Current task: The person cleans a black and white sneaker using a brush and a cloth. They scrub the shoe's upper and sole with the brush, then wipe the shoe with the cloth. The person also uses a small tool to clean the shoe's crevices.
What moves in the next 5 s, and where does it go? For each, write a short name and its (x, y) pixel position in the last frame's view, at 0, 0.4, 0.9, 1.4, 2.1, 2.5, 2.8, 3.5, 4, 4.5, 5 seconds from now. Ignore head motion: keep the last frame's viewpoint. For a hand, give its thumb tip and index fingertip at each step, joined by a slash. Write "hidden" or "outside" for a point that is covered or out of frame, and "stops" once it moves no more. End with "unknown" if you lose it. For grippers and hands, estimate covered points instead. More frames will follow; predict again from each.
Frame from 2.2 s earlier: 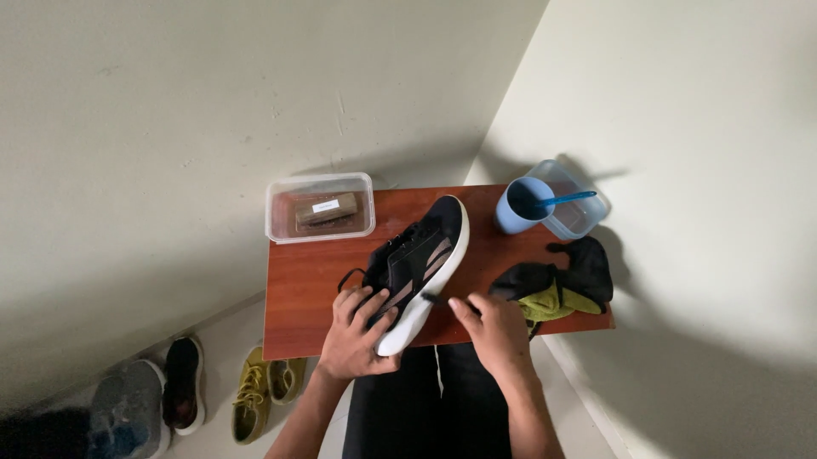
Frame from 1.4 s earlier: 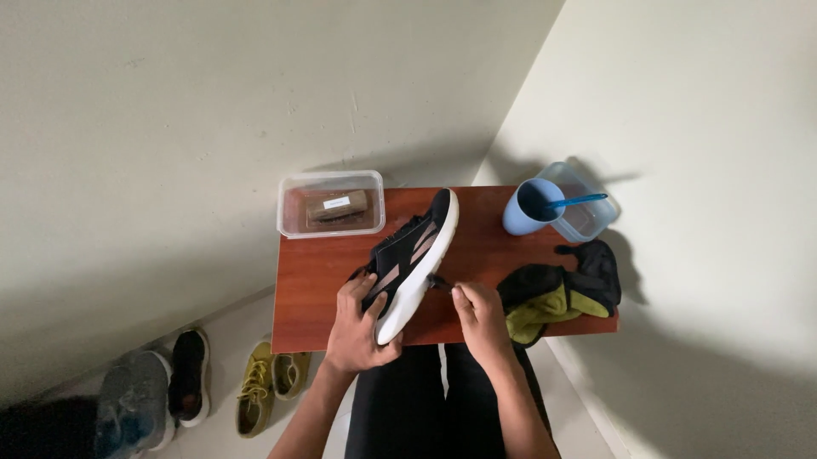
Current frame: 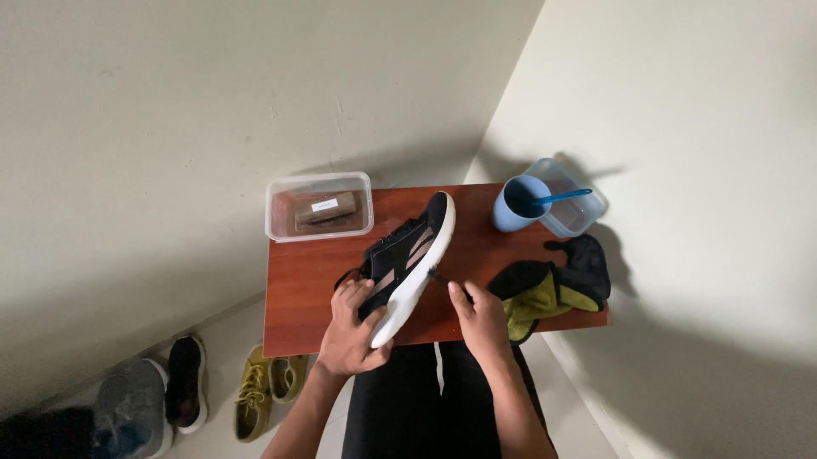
black sneaker with white sole and pink stripes: (408, 264) (413, 267) (421, 269) (427, 272) (426, 271) (426, 271) (424, 270) (426, 272) (425, 270) (420, 266) (415, 263)
small black brush: (447, 283) (435, 305) (450, 301) (458, 300) (457, 297) (452, 303) (435, 330) (449, 303) (432, 325) (448, 301) (446, 296)
left hand: (395, 341)/(388, 308) (401, 350)/(378, 327) (407, 356)/(387, 337) (412, 358)/(404, 330) (410, 355)/(417, 322) (410, 357)/(416, 323) (410, 356)/(416, 322) (412, 358)/(412, 323) (412, 362)/(404, 320) (407, 351)/(404, 312) (399, 344)/(395, 311)
right hand: (449, 285)/(459, 292) (435, 305)/(455, 322) (449, 303)/(463, 304) (460, 301)/(476, 302) (460, 296)/(477, 301) (455, 304)/(471, 309) (437, 323)/(453, 341) (451, 305)/(463, 316) (434, 326)/(452, 346) (446, 300)/(452, 317) (445, 299)/(458, 322)

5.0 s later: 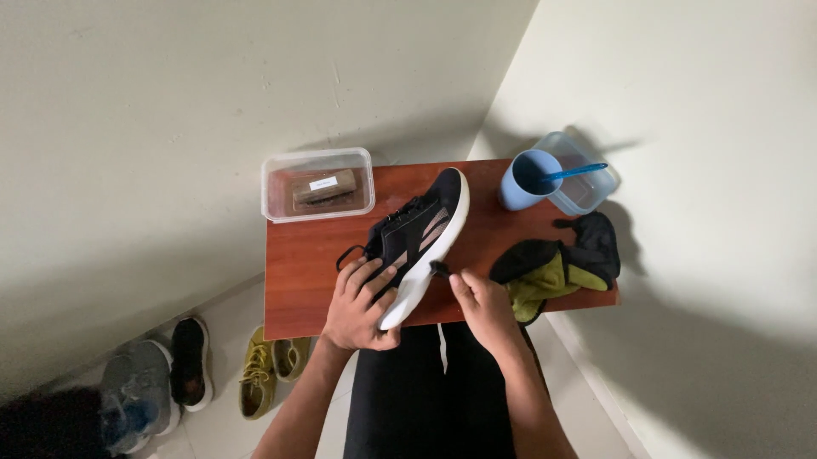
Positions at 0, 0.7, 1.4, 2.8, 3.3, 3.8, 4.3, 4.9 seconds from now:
small black brush: (451, 275) (441, 284) (450, 265) (432, 287) (448, 256) (451, 267) (434, 279) (447, 269)
right hand: (449, 279)/(463, 302) (445, 280)/(460, 305) (454, 269)/(466, 293) (433, 280)/(458, 307) (454, 257)/(466, 286) (455, 267)/(460, 288) (437, 274)/(452, 297) (449, 271)/(455, 290)

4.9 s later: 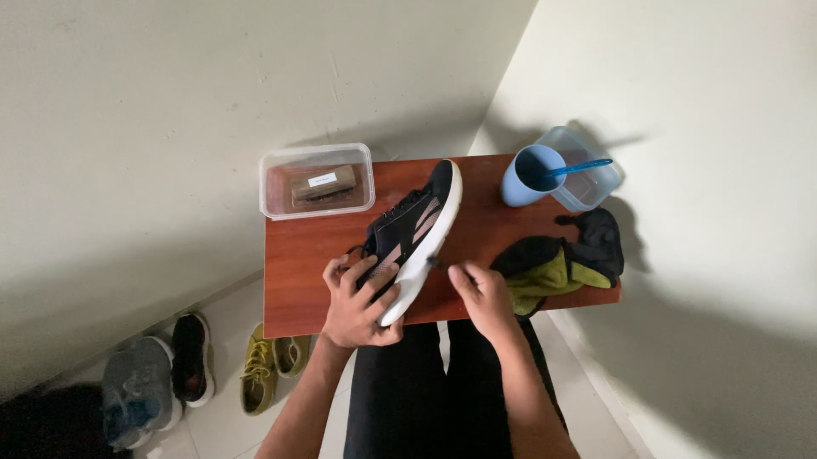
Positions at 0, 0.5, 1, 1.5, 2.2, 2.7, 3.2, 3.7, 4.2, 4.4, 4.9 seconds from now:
black sneaker with white sole and pink stripes: (415, 236) (416, 238) (420, 238) (426, 241) (434, 246) (433, 247) (434, 247) (434, 245) (424, 240) (418, 238) (414, 236)
small black brush: (448, 268) (433, 294) (468, 260) (456, 276) (480, 262) (475, 264) (452, 292) (443, 304) (456, 271) (438, 288) (433, 288)
left hand: (404, 318)/(402, 288) (405, 321)/(404, 292) (408, 321)/(413, 293) (413, 328)/(420, 301) (418, 328)/(424, 296) (417, 329)/(422, 295) (419, 330)/(422, 293) (417, 330)/(419, 293) (406, 324)/(400, 285) (401, 320)/(393, 284) (395, 315)/(387, 281)
right hand: (450, 269)/(456, 289) (441, 291)/(458, 318) (471, 257)/(486, 290) (453, 274)/(474, 302) (481, 265)/(489, 281) (474, 269)/(487, 290) (456, 291)/(471, 316) (447, 303)/(466, 325) (458, 273)/(467, 303) (440, 282)/(455, 310) (433, 284)/(455, 309)

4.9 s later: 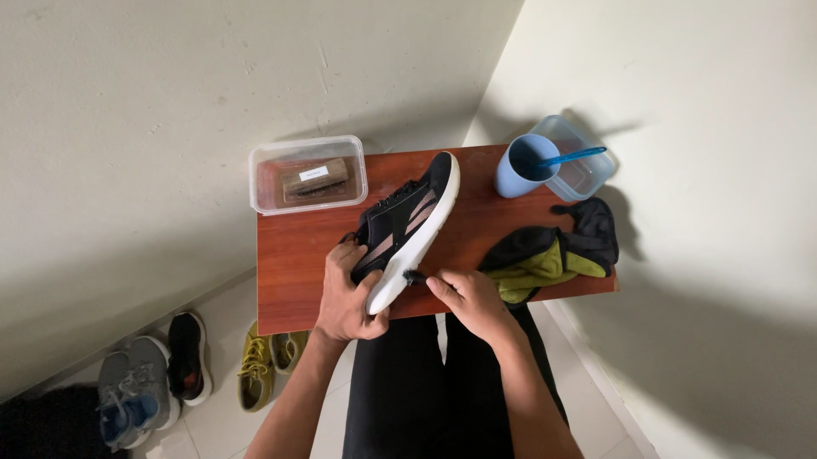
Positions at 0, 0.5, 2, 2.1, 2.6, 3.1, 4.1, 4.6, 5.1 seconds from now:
black sneaker with white sole and pink stripes: (407, 228) (414, 230) (424, 237) (424, 236) (424, 235) (409, 229) (414, 231) (419, 234) (424, 234)
small black brush: (428, 280) (431, 286) (456, 265) (452, 266) (460, 258) (446, 248) (449, 256) (441, 277) (437, 283)
left hand: (390, 308)/(381, 274) (399, 316)/(393, 282) (407, 320)/(402, 290) (408, 319)/(401, 288) (407, 319)/(401, 288) (393, 313)/(378, 282) (402, 316)/(393, 287) (409, 323)/(404, 292) (413, 322)/(399, 300)
right hand: (427, 276)/(450, 301) (435, 285)/(456, 310) (458, 264)/(471, 281) (448, 270)/(464, 291) (459, 260)/(470, 278) (448, 251)/(462, 275) (450, 256)/(468, 285) (441, 275)/(460, 304) (433, 284)/(452, 305)

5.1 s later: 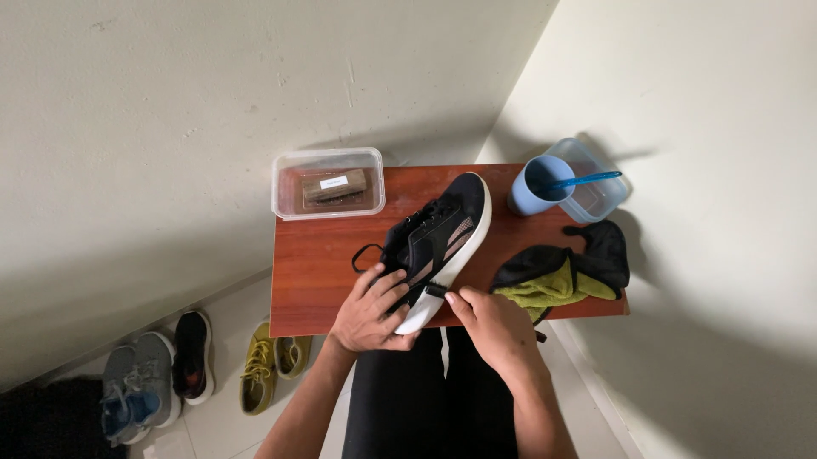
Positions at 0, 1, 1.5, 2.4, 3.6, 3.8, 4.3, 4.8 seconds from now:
small black brush: (447, 295) (462, 285) (473, 274) (439, 294) (453, 280) (456, 290) (449, 291) (444, 298)
left hand: (421, 332)/(409, 309) (426, 333)/(413, 306) (425, 331)/(419, 303) (413, 327)/(402, 296) (414, 325)/(401, 299) (415, 329)/(408, 303) (420, 333)/(420, 303) (423, 331)/(423, 300)
right hand: (443, 295)/(461, 318) (461, 284)/(473, 289) (476, 274)/(489, 279) (441, 293)/(458, 317) (455, 281)/(467, 306) (457, 286)/(474, 319) (449, 287)/(462, 312) (442, 296)/(460, 321)

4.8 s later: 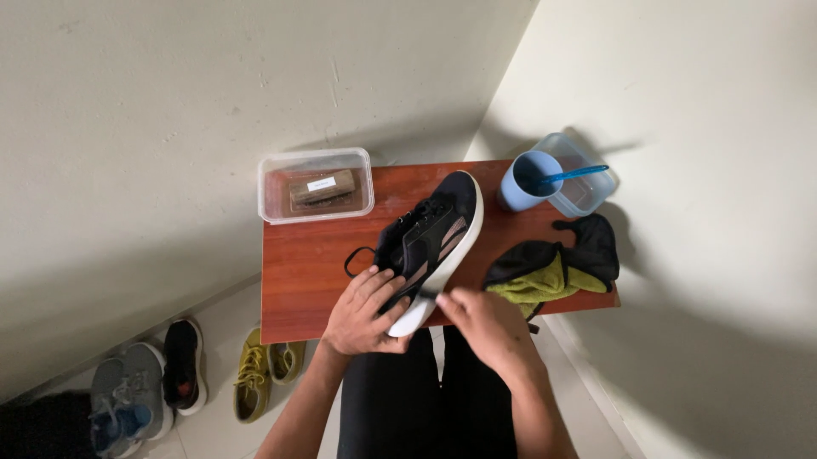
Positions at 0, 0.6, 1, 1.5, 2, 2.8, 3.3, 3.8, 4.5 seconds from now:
small black brush: (437, 298) (440, 296) (449, 285) (433, 295) (449, 270) (460, 274) (464, 280) (470, 274) (453, 286)
left hand: (417, 332)/(415, 301) (418, 331)/(411, 298) (416, 333)/(408, 298) (406, 325)/(394, 293) (402, 322)/(388, 292) (410, 330)/(400, 302) (418, 335)/(406, 309) (418, 335)/(409, 304) (417, 335)/(408, 291)
right hand: (435, 297)/(453, 321) (440, 292)/(460, 326) (447, 286)/(466, 304) (438, 292)/(449, 311) (449, 273)/(459, 294) (460, 276)/(480, 306) (464, 283)/(480, 309) (471, 276)/(485, 302) (454, 282)/(462, 305)

